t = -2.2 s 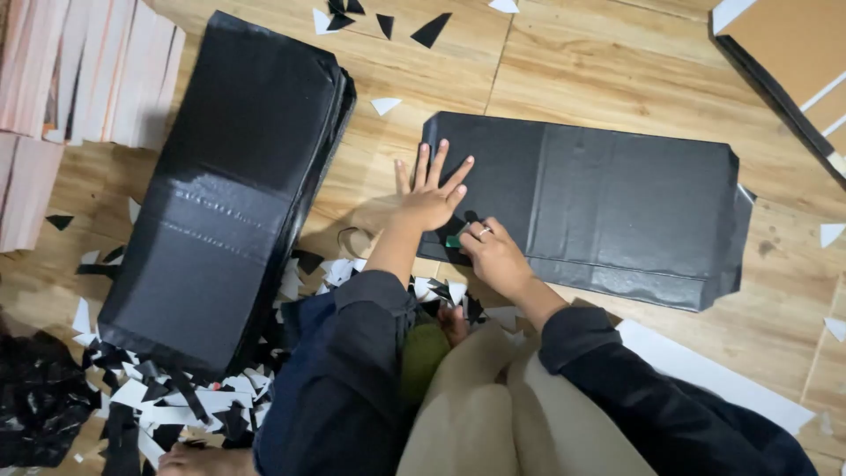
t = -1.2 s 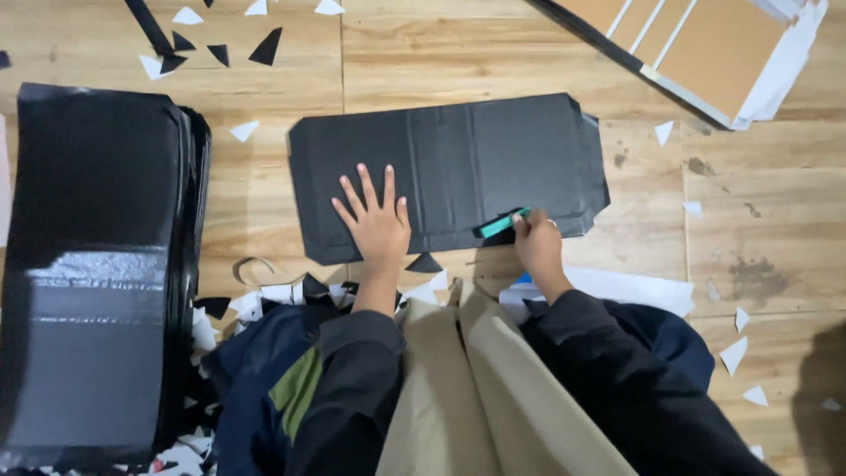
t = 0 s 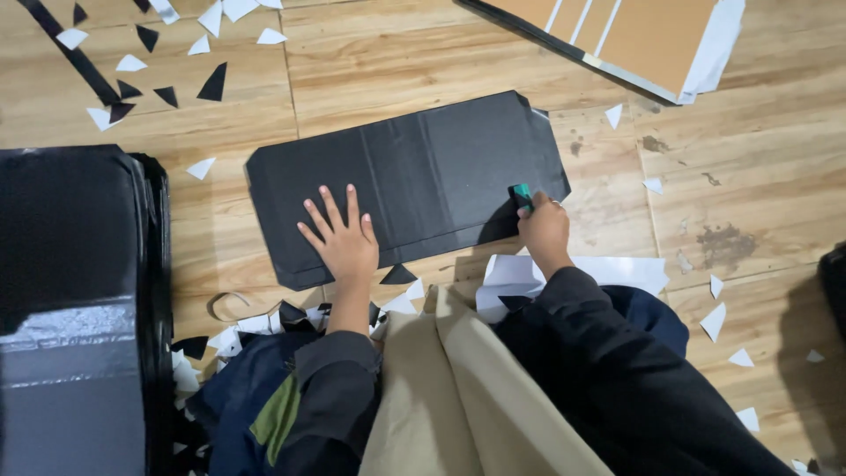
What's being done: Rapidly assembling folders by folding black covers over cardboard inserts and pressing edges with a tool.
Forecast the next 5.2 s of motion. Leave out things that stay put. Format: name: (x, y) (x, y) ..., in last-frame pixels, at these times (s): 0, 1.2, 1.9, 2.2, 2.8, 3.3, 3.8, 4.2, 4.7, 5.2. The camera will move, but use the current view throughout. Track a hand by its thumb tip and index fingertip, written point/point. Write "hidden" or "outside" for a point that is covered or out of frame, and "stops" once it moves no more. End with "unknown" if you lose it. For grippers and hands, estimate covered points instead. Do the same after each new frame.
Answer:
small green pressing tool: (522, 198) hidden (667, 220) (667, 220) (667, 220) (667, 220) (667, 220) (667, 220) (619, 195) (477, 221)
black folder cover with cardboard lining: (601, 29) (600, 5) (453, 177) (404, 261) (400, 173) (398, 164) (402, 183) (395, 188) stops
left hand: (365, 215)/(350, 186) (421, 251)/(430, 232) (379, 220)/(400, 196) (351, 324)/(369, 301) (302, 194)/(298, 147) (303, 157)/(303, 121) (316, 164)/(316, 136) (441, 224)/(413, 179) (442, 233)/(415, 181) (436, 237)/(417, 182)
right hand: (523, 213)/(534, 209) (623, 50)/(619, 37) (531, 222)/(497, 208) (492, 280)/(459, 276) (496, 153)/(488, 115) (479, 132)/(470, 89) (472, 145)/(452, 104) (470, 152)/(456, 102) (612, 203)/(645, 170) (483, 238)/(488, 220)

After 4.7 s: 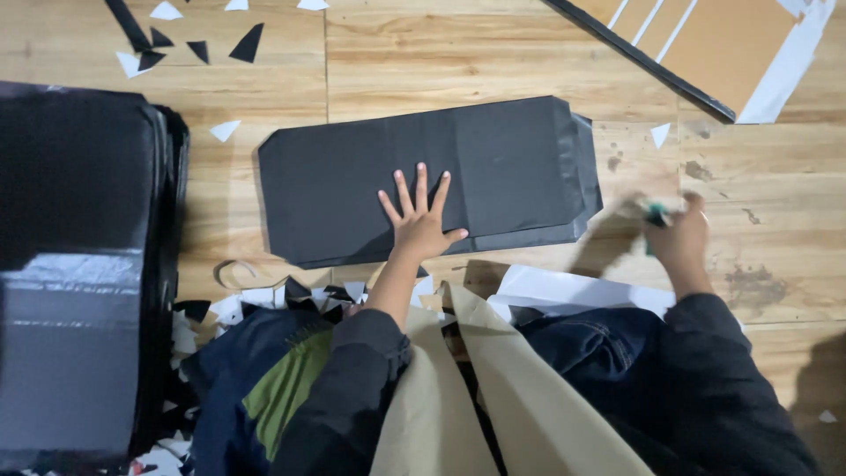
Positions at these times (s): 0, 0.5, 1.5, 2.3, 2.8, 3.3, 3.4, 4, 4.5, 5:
small green pressing tool: (654, 219) (502, 224) (551, 211) (561, 205) (567, 202) hidden hidden hidden (672, 241) (672, 241)
black folder cover with cardboard lining: (674, 37) (674, 37) (674, 37) (674, 37) (674, 37) (674, 37) (674, 37) (663, 7) (592, 65) (445, 246)
left hand: (465, 232)/(446, 174) (458, 235)/(447, 175) (392, 228)/(368, 162) (378, 202)/(369, 163) (376, 208)/(369, 168) (383, 214)/(381, 171) (399, 233)/(404, 166) (473, 222)/(445, 175) (475, 214)/(444, 147) (336, 290)/(352, 273)
right hand: (644, 226)/(686, 197) (504, 242)/(512, 224) (553, 224)/(565, 211) (349, 294)/(350, 283) (566, 212)/(582, 203) (661, 210)/(703, 197) (663, 176)/(686, 156) (681, 75)/(687, 45) (674, 155)/(679, 117) (534, 288)/(520, 275)

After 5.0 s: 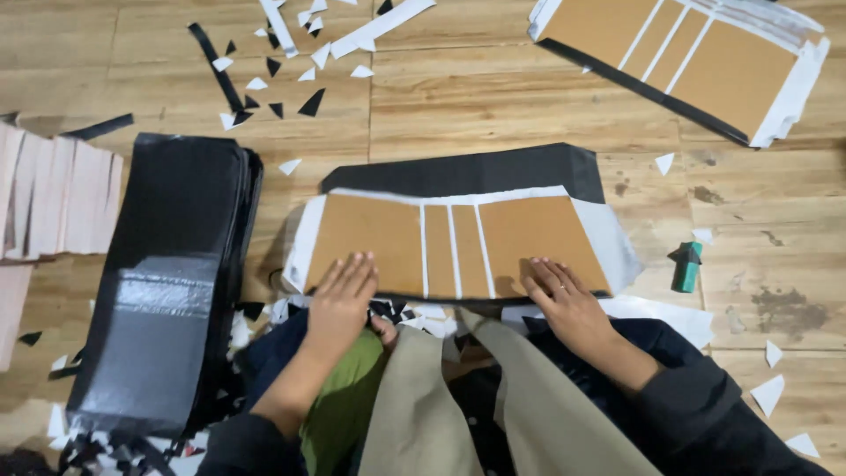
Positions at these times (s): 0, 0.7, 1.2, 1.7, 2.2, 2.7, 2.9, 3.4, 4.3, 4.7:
small green pressing tool: (686, 267) (686, 267) (686, 267) (686, 267) (686, 267) (655, 225) (489, 239) (615, 225) (467, 251) (404, 261)
black folder cover with cardboard lining: (456, 246) (448, 207) (449, 171) (448, 189) stops
left hand: (366, 284)/(380, 271) (351, 221)/(349, 180) (355, 179)/(359, 132) (366, 200)/(364, 152) (468, 242)/(447, 201) (475, 246)/(450, 199) (475, 248)/(454, 201) (474, 249)/(452, 205) (402, 236)/(383, 190) (386, 216)/(385, 190)
right hand: (539, 290)/(526, 278) (542, 202)/(543, 170) (531, 167)/(529, 125) (515, 176)/(508, 136) (511, 184)/(506, 136) (632, 241)/(679, 211) (493, 258)/(500, 245) (612, 240)/(626, 233) (397, 292)/(386, 273) (412, 278)/(411, 266)

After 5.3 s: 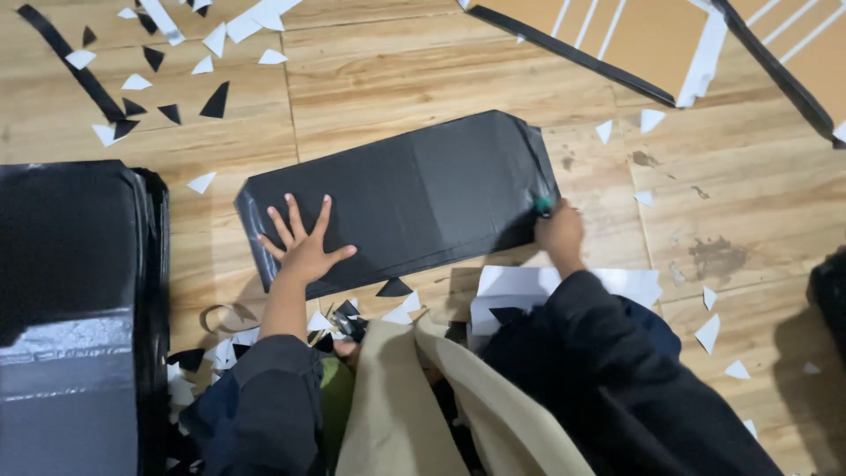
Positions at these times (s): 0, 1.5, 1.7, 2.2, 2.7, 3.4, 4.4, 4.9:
small green pressing tool: (545, 208) hidden hidden (642, 223) (642, 223) (642, 223) (614, 196) (505, 208)
black folder cover with cardboard lining: (595, 29) outside (501, 36) (404, 272) (412, 255) (401, 179) (403, 196) (403, 196)
left hand: (354, 248)/(327, 198) (471, 234)/(457, 196) (435, 210)/(381, 163) (331, 346)/(343, 321) (328, 272)/(334, 262) (311, 186)/(306, 122) (428, 238)/(393, 192) (426, 240)/(397, 196)
right hand: (544, 218)/(554, 212) (597, 63)/(583, 30) (566, 108)/(549, 81) (493, 288)/(463, 283) (507, 218)/(488, 215) (459, 149)/(433, 96) (604, 213)/(626, 204) (509, 226)/(516, 216)

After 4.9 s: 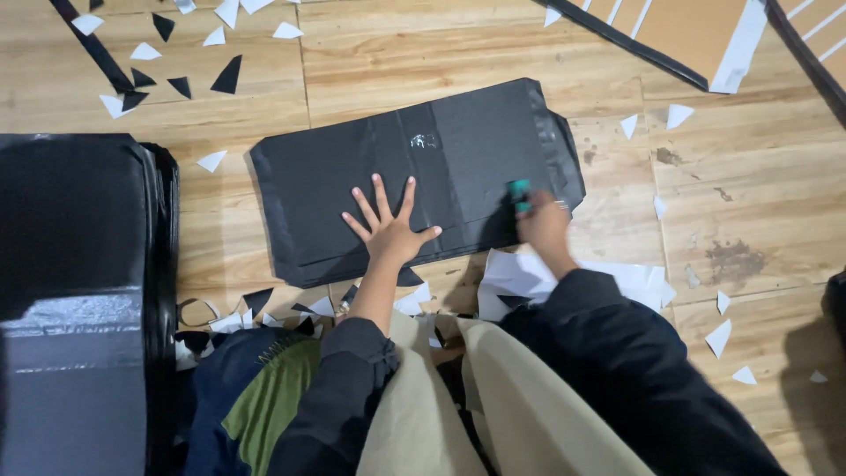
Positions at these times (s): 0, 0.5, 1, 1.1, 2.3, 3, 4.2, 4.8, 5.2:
small green pressing tool: (520, 197) (491, 200) (388, 228) (367, 234) (657, 208) hidden hidden hidden hidden
black folder cover with cardboard lining: (654, 24) (654, 24) (654, 24) (654, 24) (654, 24) outside outside (650, 130) (723, 165)
thin stack of cardboard-lined covers: hidden hidden hidden hidden hidden hidden outside (654, 141) (635, 118)
left hand: (438, 227)/(410, 180) (437, 225)/(410, 178) (378, 211)/(352, 158) (375, 207)/(351, 158) (381, 222)/(360, 164) (382, 221)/(356, 170) (387, 213)/(362, 161) (386, 251)/(374, 204) (413, 283)/(407, 234)
right hand: (523, 216)/(530, 206) (496, 219)/(503, 210) (401, 256)/(404, 242) (380, 271)/(380, 249) (652, 220)/(673, 223) (628, 27)/outside (666, 86)/(678, 82) (679, 205)/(665, 220) (680, 178)/(682, 181)

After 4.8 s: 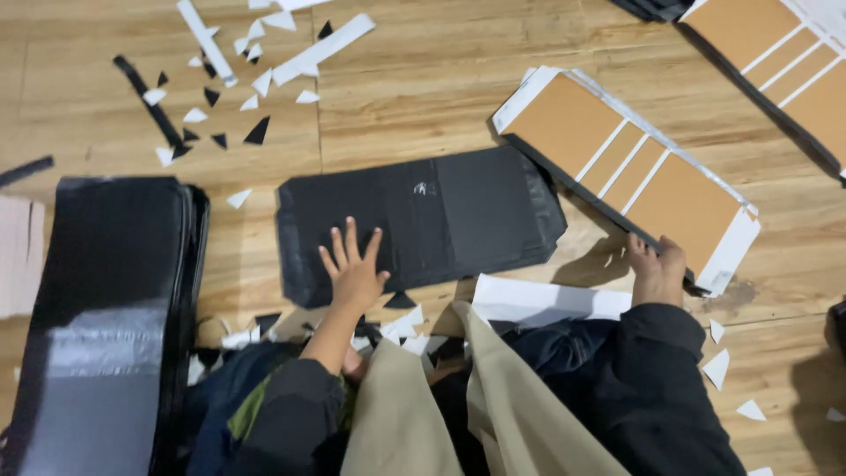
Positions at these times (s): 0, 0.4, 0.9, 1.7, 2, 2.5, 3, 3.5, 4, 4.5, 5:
small green pressing tool: hidden hidden hidden (653, 265) (653, 265) (653, 265) (653, 265) (643, 259) (460, 238) (521, 238) (497, 242)
black folder cover with cardboard lining: (624, 169) (677, 188) (483, 188) (418, 275) (410, 200) (411, 194) (406, 204) (401, 210) stops
thin stack of cardboard-lined covers: (621, 176) (584, 154) stops
left hand: (386, 273)/(377, 232) (404, 295)/(397, 248) (378, 235)/(408, 218) (360, 347)/(379, 308) (335, 222)/(331, 196) (330, 202)/(336, 137) (437, 245)/(417, 201) (445, 251)/(417, 199) (438, 254)/(420, 204) (435, 252)/(420, 207) (394, 240)/(389, 196)
right hand: (663, 237)/(655, 253) (652, 209)/(653, 211) (607, 255)/(592, 260) (506, 299)/(466, 285) (485, 188)/(479, 177) (479, 173)/(473, 129) (459, 224)/(457, 180) (649, 267)/(660, 252) (465, 258)/(469, 246) (519, 251)/(528, 243) (499, 254)/(505, 248)

